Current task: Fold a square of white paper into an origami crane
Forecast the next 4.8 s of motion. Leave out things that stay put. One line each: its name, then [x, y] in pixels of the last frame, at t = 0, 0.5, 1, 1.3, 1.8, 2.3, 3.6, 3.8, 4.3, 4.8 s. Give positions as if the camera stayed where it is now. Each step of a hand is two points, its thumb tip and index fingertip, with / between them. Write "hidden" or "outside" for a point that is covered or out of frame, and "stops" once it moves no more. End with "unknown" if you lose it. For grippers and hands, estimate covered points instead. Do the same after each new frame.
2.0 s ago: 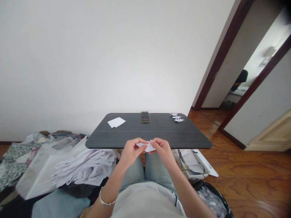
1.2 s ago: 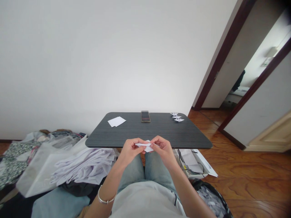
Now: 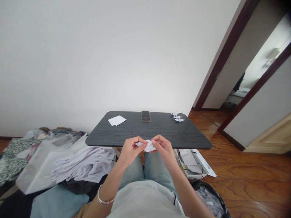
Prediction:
left hand: [149, 144]/[148, 145] [148, 145]/[149, 145] [149, 142]/[146, 142] [149, 143]/[146, 140] [148, 142]/[148, 138] [143, 143]/[145, 133] [142, 146]/[143, 143] [142, 144]/[143, 142] stops
right hand: [152, 141]/[152, 143] [149, 143]/[150, 148] stops

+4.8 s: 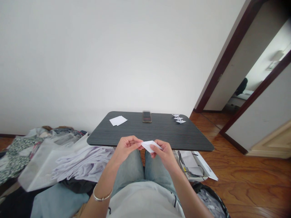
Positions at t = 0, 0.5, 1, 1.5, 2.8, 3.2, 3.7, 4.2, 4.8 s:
left hand: [143, 144]/[143, 143] [143, 140]/[142, 138] [142, 138]/[143, 136] [144, 140]/[143, 136] [147, 145]/[144, 140] [148, 143]/[146, 138] [143, 140]/[143, 132] [148, 143]/[147, 139] [146, 141]/[145, 142]
right hand: [151, 145]/[152, 151] [150, 144]/[152, 150] [150, 143]/[152, 149] [150, 144]/[152, 149] [151, 144]/[151, 149] [151, 144]/[151, 150] [152, 142]/[151, 148] [149, 144]/[150, 146] [151, 143]/[151, 145]

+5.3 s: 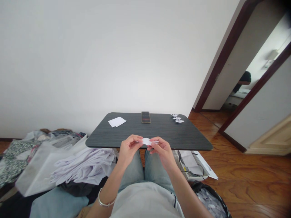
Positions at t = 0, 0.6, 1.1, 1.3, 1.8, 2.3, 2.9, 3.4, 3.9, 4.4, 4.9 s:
partly folded white origami paper: [147, 142] [148, 144] [148, 145] [148, 146] [148, 147] [148, 148] [149, 148] stops
left hand: [143, 144]/[143, 143] [145, 144]/[144, 141] [147, 145]/[147, 143] [146, 145]/[147, 143] [146, 145]/[147, 145] [148, 145]/[149, 146] [148, 145]/[148, 145] [146, 143]/[147, 143] [144, 140]/[144, 141] [139, 139]/[140, 141] [145, 142]/[144, 142]
right hand: [151, 143]/[150, 142] [149, 143]/[150, 140] [149, 144]/[150, 145] [149, 144]/[150, 145] [151, 144]/[151, 147] [149, 145]/[149, 146] [151, 145]/[150, 147] [153, 146]/[152, 148] stops

